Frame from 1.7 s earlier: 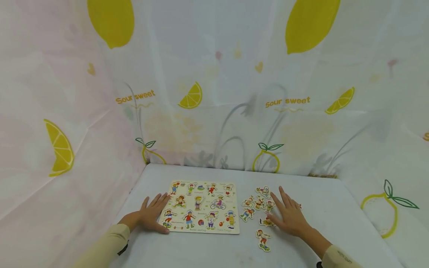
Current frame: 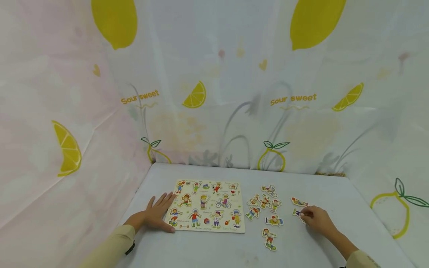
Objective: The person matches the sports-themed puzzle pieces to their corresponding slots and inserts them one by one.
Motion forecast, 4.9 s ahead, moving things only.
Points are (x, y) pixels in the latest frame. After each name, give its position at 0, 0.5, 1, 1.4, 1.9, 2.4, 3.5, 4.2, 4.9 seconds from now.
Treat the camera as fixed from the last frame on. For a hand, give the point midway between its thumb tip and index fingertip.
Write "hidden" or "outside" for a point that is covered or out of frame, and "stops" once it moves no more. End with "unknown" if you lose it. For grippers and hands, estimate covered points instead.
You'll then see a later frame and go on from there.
weightlifter puzzle piece: (301, 214) (302, 209) (291, 196) (281, 184) (275, 181) (267, 180) (246, 193) (230, 211) (217, 217)
right hand: (299, 218) (300, 213) (288, 199) (280, 187) (272, 183) (265, 185) (243, 195) (226, 211) (212, 217)

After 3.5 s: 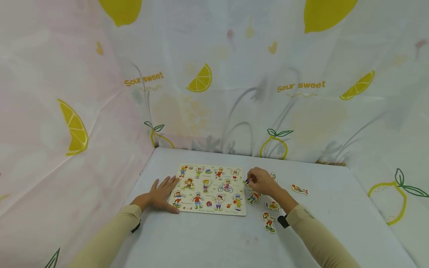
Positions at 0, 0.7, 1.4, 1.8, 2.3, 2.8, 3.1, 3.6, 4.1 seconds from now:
weightlifter puzzle piece: (249, 180) (232, 197) (219, 202) stops
right hand: (246, 182) (228, 197) (214, 202) (212, 204) (212, 205) stops

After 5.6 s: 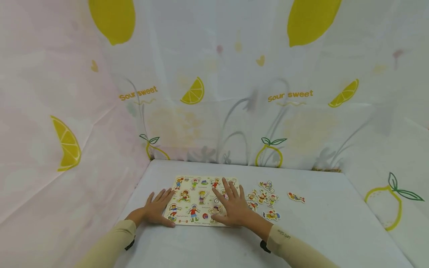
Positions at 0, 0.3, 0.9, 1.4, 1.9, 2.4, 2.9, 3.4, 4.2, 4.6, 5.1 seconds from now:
right hand: (209, 203) (213, 198) (219, 201) (225, 200) (230, 200) (235, 201) (242, 198) (251, 198) (271, 195) (281, 196) (291, 200)

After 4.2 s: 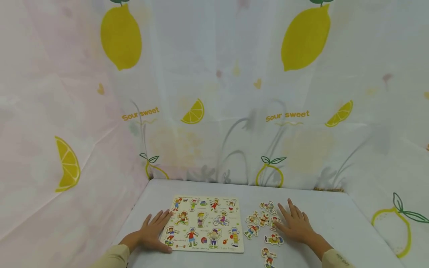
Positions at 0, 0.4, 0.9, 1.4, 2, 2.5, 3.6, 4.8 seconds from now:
basketball player puzzle piece: (299, 220) (299, 220) (299, 220) (298, 219) (298, 219) (298, 212) (267, 194) (243, 192)
right hand: (273, 214) (284, 216) (294, 220) (296, 221) (296, 221) (295, 215) (264, 193) (238, 197)

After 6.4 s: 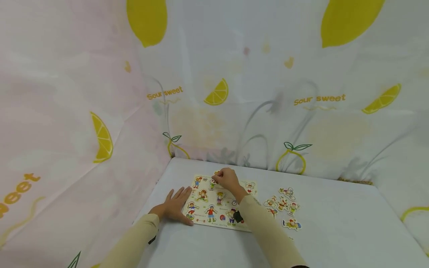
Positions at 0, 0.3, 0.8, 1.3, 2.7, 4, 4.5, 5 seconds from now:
basketball player puzzle piece: (216, 177) (205, 179) (197, 183) stops
right hand: (211, 180) (200, 183) (192, 186) (191, 187) (234, 175) (281, 192) (302, 192) (303, 193)

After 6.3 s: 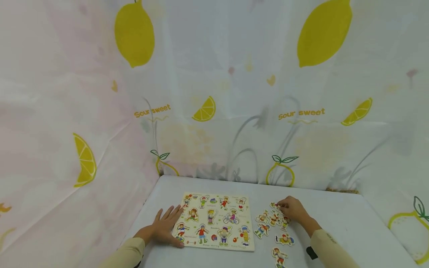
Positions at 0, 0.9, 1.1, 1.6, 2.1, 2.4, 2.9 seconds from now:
cyclist puzzle piece: (278, 207) (285, 201) (284, 197) (275, 195) (264, 196) (261, 197) (254, 200)
right hand: (275, 208) (282, 202) (281, 198) (271, 197) (261, 199) (256, 200) (249, 202)

